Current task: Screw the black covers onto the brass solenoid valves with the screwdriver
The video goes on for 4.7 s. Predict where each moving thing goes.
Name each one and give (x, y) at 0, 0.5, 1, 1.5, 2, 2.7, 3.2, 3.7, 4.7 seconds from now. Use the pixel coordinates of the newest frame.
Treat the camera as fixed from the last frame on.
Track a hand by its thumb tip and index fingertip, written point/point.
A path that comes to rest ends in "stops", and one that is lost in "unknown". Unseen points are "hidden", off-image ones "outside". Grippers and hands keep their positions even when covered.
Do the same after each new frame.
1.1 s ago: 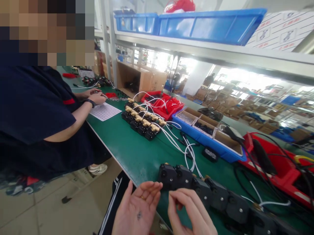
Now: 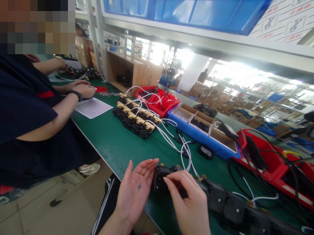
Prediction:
bunch of small silver screws: (139, 187) (135, 199) (135, 195) (135, 192) (139, 189) (140, 190) (132, 215) (138, 215) (132, 196)
left hand: (135, 162)/(149, 161) (129, 172)/(141, 171) (133, 181)/(144, 187) (130, 167)/(143, 166) (135, 165)/(148, 164) (135, 165)/(148, 164) (128, 179)/(144, 182) (133, 183)/(145, 182) (125, 173)/(138, 168)
right hand: (169, 177)/(166, 185) (157, 217)/(151, 215) (144, 217)/(133, 222) (166, 183)/(161, 185) (164, 180)/(160, 181) (166, 175)/(166, 183) unknown

